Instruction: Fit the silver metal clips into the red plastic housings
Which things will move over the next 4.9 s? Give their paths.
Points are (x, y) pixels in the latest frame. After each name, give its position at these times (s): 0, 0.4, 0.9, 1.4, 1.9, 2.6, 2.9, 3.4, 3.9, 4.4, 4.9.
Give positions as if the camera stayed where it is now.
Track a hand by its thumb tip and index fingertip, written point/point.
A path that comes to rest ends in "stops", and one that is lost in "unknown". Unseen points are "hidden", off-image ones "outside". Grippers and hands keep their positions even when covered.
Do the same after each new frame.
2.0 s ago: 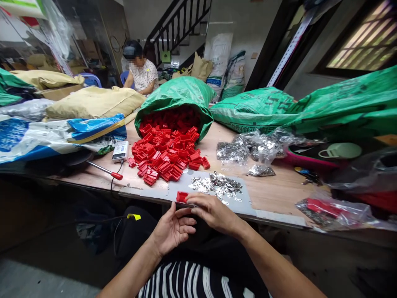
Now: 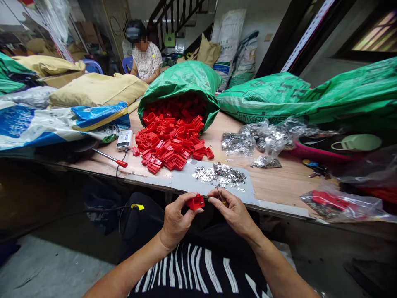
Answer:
red plastic housing: (196, 203) (197, 207) (199, 212) (194, 204) (192, 202) (190, 195) (189, 194) (193, 197) (193, 196) (195, 196) (188, 186)
small yellow-handled screwdriver: (220, 196) (213, 202) (212, 207) (222, 199) (220, 195) (216, 190) (215, 188) (210, 191) (208, 195) (209, 195) (201, 191)
left hand: (199, 209)/(196, 194) (202, 213)/(201, 199) (203, 218)/(201, 204) (198, 209)/(193, 198) (195, 206)/(191, 196) (194, 199)/(188, 190) (193, 199)/(189, 188) (198, 202)/(196, 190) (199, 200)/(194, 190) (199, 201)/(195, 191) (191, 190)/(195, 179)
right hand: (211, 198)/(208, 198) (202, 203)/(208, 203) (206, 209)/(209, 208) (210, 197)/(210, 196) (213, 180)/(213, 181) (215, 177)/(213, 178) (203, 187)/(203, 189) (199, 192)/(200, 193) (204, 188)/(202, 189) (200, 196)/(200, 193) (200, 192)/(195, 191)

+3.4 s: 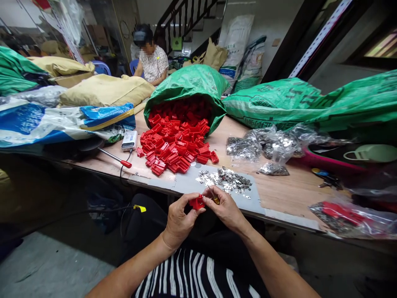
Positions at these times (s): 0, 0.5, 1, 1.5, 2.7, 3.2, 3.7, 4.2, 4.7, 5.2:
red plastic housing: (197, 203) (197, 201) (199, 201) (192, 191) (191, 192) (194, 198) (194, 200) (194, 205) (188, 210) hidden
small yellow-handled screwdriver: (214, 197) (212, 201) (214, 201) (205, 196) (203, 194) (204, 199) (205, 199) hidden hidden hidden
left hand: (202, 208)/(200, 196) (204, 206)/(198, 196) (203, 207)/(200, 197) (194, 195)/(199, 184) (197, 199)/(196, 189) (189, 190)/(191, 194) (189, 192)/(195, 195) (189, 195)/(195, 197) (190, 209)/(187, 207) (193, 211)/(193, 206)
right hand: (203, 198)/(204, 198) (209, 194)/(207, 194) (204, 202)/(204, 199) (204, 198)/(199, 196) (205, 194)/(199, 193) (202, 204)/(194, 192) (202, 204)/(194, 195) (202, 200)/(194, 202) (219, 172)/(216, 165) (220, 161)/(218, 160)

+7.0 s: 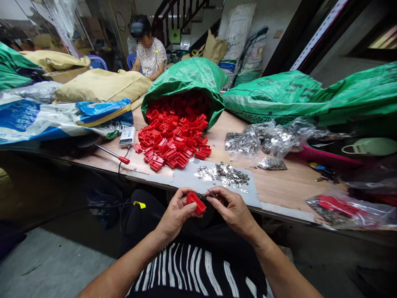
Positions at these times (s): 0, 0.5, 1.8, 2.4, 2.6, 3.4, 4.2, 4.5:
small yellow-handled screwdriver: (209, 195) (206, 200) (210, 201) (210, 198) (215, 199) (219, 197) (215, 202) (220, 185)
left hand: (197, 203)/(194, 193) (192, 199)/(196, 200) (195, 200)/(198, 198) (195, 200)/(198, 199) (195, 200)/(198, 198) (207, 211)/(204, 195) (201, 211)/(200, 199) (193, 200)/(193, 192)
right hand: (209, 198)/(206, 196) (206, 202)/(200, 201) (206, 204)/(203, 203) (208, 200)/(204, 199) (205, 200)/(208, 202) (208, 198)/(214, 200) (209, 205)/(211, 204) (219, 185)/(218, 184)

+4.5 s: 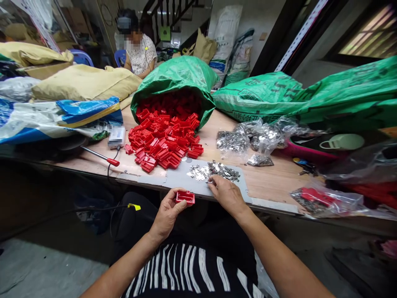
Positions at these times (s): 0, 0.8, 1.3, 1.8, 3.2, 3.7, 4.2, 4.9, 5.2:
red plastic housing: (185, 197) (187, 200) (187, 201) (191, 201) (182, 185) (183, 184) (182, 185) (180, 187) (185, 193)
small yellow-handled screwdriver: (213, 183) (203, 190) (203, 194) (203, 195) (196, 190) (192, 190) (192, 189) (198, 193) (197, 195)
left hand: (186, 200)/(186, 192) (192, 204)/(190, 192) (190, 205)/(191, 191) (190, 205)/(196, 191) (185, 190)/(188, 176) (185, 189)/(188, 176) (185, 188)/(189, 178) (188, 191)/(185, 181) (183, 188)/(180, 193)
right hand: (211, 183)/(210, 182) (193, 189)/(196, 193) (193, 195)/(195, 193) (193, 198)/(196, 194) (197, 191)/(192, 188) (195, 190)/(192, 190) (194, 190)/(191, 191) (199, 189)/(195, 188) (194, 199)/(187, 188)

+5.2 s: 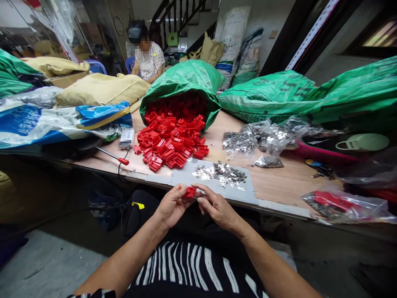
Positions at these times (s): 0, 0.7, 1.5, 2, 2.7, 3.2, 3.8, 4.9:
red plastic housing: hidden hidden (181, 164) (182, 183) (195, 207) (195, 201) (192, 201) (195, 208)
small yellow-handled screwdriver: (202, 195) hidden hidden hidden (236, 189) (233, 189) (204, 200) (209, 205)
left hand: (187, 186)/(185, 191) (186, 189)/(190, 191) (186, 199)/(186, 195) (172, 185)/(186, 188) (191, 202)/(194, 196) (195, 204)/(190, 192) (196, 207)/(194, 193) (199, 214)/(199, 200)
right hand: (199, 198)/(192, 187) (196, 196)/(188, 196) (182, 170)/(180, 165) (189, 182)/(187, 184) (230, 188)/(230, 187) (226, 187)/(225, 187) (203, 202)/(201, 203) (199, 206)/(206, 205)

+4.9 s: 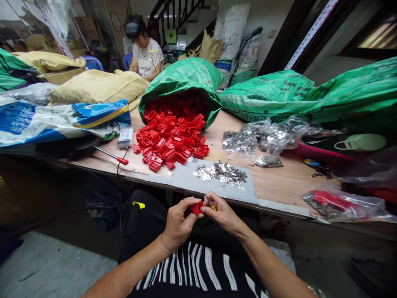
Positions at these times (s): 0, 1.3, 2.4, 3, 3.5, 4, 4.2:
red plastic housing: (197, 209) (187, 197) (191, 197) (189, 195) (186, 187) stops
small yellow-handled screwdriver: (211, 205) (210, 178) (207, 195) (204, 191) (199, 191) (196, 189) (195, 190)
left hand: (200, 214)/(200, 201) (189, 201)/(185, 191) (193, 203)/(192, 188) (190, 197)/(187, 184) (190, 192)/(192, 179) stops
right hand: (200, 206)/(207, 206) (206, 178)/(207, 178) (196, 196)/(198, 193) (200, 192)/(198, 193) (199, 191)/(195, 189) stops

